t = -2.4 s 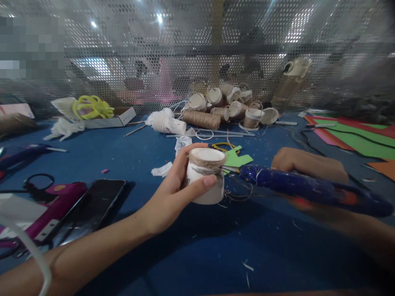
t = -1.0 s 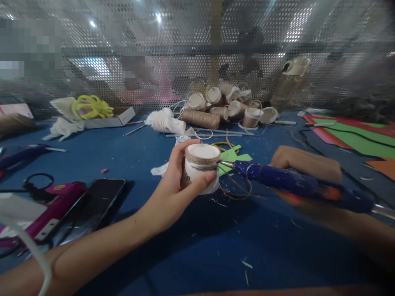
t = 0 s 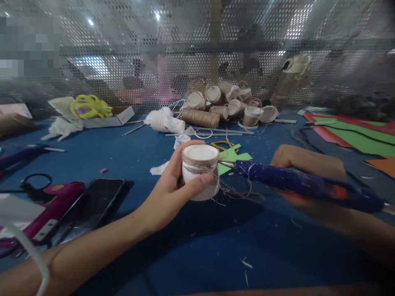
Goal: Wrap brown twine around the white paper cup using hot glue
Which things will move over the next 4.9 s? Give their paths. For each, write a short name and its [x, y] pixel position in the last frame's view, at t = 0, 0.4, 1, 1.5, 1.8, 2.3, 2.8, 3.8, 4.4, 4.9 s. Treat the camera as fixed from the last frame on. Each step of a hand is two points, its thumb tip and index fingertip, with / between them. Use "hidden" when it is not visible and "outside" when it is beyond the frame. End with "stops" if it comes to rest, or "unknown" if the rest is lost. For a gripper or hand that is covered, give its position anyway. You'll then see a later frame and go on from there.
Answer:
white paper cup: [201, 173] [201, 173] [201, 174] [206, 180] [204, 179] [206, 178] [207, 180] [210, 192] [213, 199] [213, 203]
blue hot glue gun: [301, 183] [302, 182] [300, 181] [269, 140] [252, 151] [247, 159] [242, 156] stops
length of brown twine: [236, 190] [235, 188] [235, 190] [240, 195] [237, 193] [237, 193] [231, 186] [233, 181] [235, 185] [235, 189]
left hand: [213, 173]/[205, 145] [212, 174]/[206, 145] [211, 175]/[206, 147] [218, 177]/[214, 154] [218, 175]/[213, 152] [221, 177]/[212, 153] [221, 179]/[209, 151] [227, 186]/[211, 171] [231, 192]/[214, 175] [230, 197]/[216, 179]
right hand: [269, 173]/[284, 187] [268, 173]/[286, 186] [269, 173]/[286, 185] [249, 155]/[260, 162] [245, 163]/[249, 170] [248, 154]/[261, 163] [238, 203]/[239, 212] [237, 183]/[239, 197] [235, 185]/[244, 202] [233, 193]/[246, 209]

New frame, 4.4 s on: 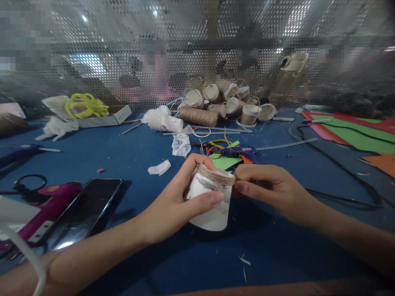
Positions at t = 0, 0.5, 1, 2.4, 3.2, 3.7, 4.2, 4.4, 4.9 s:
white paper cup: [210, 198] [211, 202] [211, 197] [208, 188] [207, 188] [204, 178] [202, 179] [200, 179] [198, 178]
blue hot glue gun: [242, 153] [242, 153] [242, 153] [245, 153] [251, 145] [257, 123] [292, 154] [297, 169] [303, 177]
left hand: [228, 191]/[212, 174] [228, 195]/[214, 178] [226, 189]/[218, 174] [222, 180]/[213, 163] [221, 181]/[213, 164] [215, 172]/[206, 150] [206, 167]/[211, 149] [203, 164]/[210, 147] [201, 166]/[208, 146]
right hand: [233, 184]/[242, 200] [231, 192]/[244, 207] [230, 189]/[241, 202] [250, 158]/[258, 161] [253, 145]/[260, 156] [261, 133]/[263, 135] [254, 164]/[260, 163] [258, 174]/[268, 178] [263, 175]/[279, 181]

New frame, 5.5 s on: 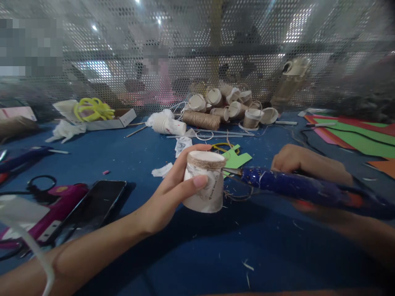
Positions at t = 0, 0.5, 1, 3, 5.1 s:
blue hot glue gun: [312, 189] [312, 191] [308, 195] [306, 188] [278, 145]
left hand: [206, 175]/[210, 149] [204, 177]/[207, 148] [213, 179]/[209, 149] [211, 178]/[206, 145] [224, 187]/[213, 153]
right hand: [268, 177]/[288, 188] [274, 173]/[289, 188] [274, 172]/[285, 190] [270, 173]/[286, 186] [254, 159]/[269, 166]

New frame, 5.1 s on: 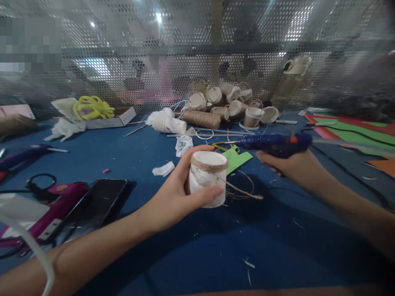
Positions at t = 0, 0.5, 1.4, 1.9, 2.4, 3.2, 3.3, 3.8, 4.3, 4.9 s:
white paper cup: [208, 179] [204, 174] [208, 184] [212, 192] [215, 199] [219, 204] [218, 203] [219, 203] [220, 198] [203, 171]
blue hot glue gun: [279, 144] [245, 159] stops
length of brown twine: [241, 191] [236, 185] [234, 179] [237, 182] [238, 185] [238, 187] [239, 186] [237, 187] [235, 190] [230, 186]
left hand: [225, 186]/[215, 152] [221, 180]/[209, 146] [226, 189]/[210, 166] [230, 204]/[213, 172] [230, 205]/[217, 175] [234, 207]/[222, 180] [235, 206]/[223, 177] [233, 197]/[230, 171] [236, 202]/[223, 172] [216, 172]/[201, 145]
right hand: [254, 157]/[270, 165] [245, 164]/[257, 169] [251, 183]/[247, 199] [247, 185]/[243, 200] [245, 187]/[241, 199] [241, 187]/[242, 201] [241, 184]/[241, 197] [239, 194]/[235, 185] [236, 194]/[237, 189] [252, 192]/[237, 191]

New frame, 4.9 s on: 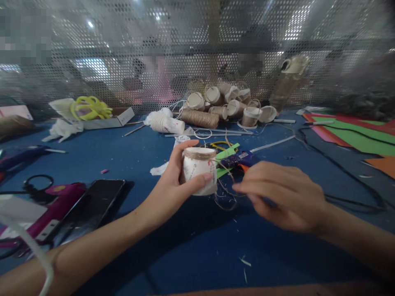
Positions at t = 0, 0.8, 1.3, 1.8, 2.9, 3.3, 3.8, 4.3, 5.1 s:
white paper cup: [200, 171] [207, 183] [205, 177] [203, 176] [200, 171] [202, 171] [199, 168] [199, 168] [198, 171]
blue hot glue gun: [239, 159] [246, 158] [262, 123] [295, 154] [302, 183] [300, 191] [299, 187] [300, 191] [299, 187]
length of brown twine: [226, 186] [238, 188] [235, 185] [235, 181] [233, 187] [231, 191] stops
left hand: [212, 172]/[198, 145] [222, 186]/[211, 154] [219, 182]/[207, 149] [209, 176]/[212, 150] [209, 179]/[204, 145] [215, 178]/[205, 145] [214, 175]/[201, 142] [215, 175]/[201, 143] [211, 178]/[203, 145]
right hand: [248, 191]/[233, 191] [248, 158]/[259, 167] [269, 135]/[274, 137] [259, 161]/[270, 175] [265, 178]/[281, 185] [264, 182]/[283, 189] [262, 180]/[281, 187] [263, 183]/[281, 188] [263, 179]/[281, 186]

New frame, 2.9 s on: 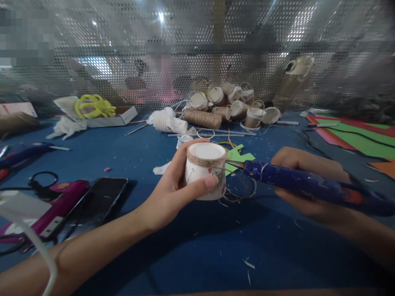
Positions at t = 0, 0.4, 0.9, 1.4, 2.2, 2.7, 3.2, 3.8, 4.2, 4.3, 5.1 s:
white paper cup: [206, 171] [207, 170] [204, 168] [204, 168] [204, 171] [206, 174] [203, 173] [204, 177] [203, 175] [203, 174] [209, 180]
blue hot glue gun: [310, 185] [309, 193] [308, 190] [308, 193] [307, 190] [309, 201] [308, 189] [307, 188] [294, 155] [280, 148] [245, 159]
length of brown twine: [239, 187] [237, 192] [237, 191] [238, 192] [238, 191] [233, 195] [234, 193] [233, 192] [231, 191] [231, 191] [236, 197]
left hand: [215, 179]/[209, 144] [221, 178]/[210, 145] [220, 175]/[207, 142] [221, 176]/[207, 143] [217, 179]/[208, 145] [221, 183]/[214, 151] [215, 183]/[212, 146] [213, 185]/[212, 142] [214, 180]/[212, 142] [213, 177]/[211, 144] [226, 186]/[217, 158]
right hand: [270, 179]/[287, 187] [270, 184]/[290, 191] [268, 181]/[287, 189] [269, 184]/[288, 190] [269, 180]/[288, 188] [273, 189]/[287, 196] [268, 182]/[287, 189] [267, 182]/[289, 190] [265, 163]/[284, 173] [255, 161]/[275, 174] [248, 168]/[246, 167]

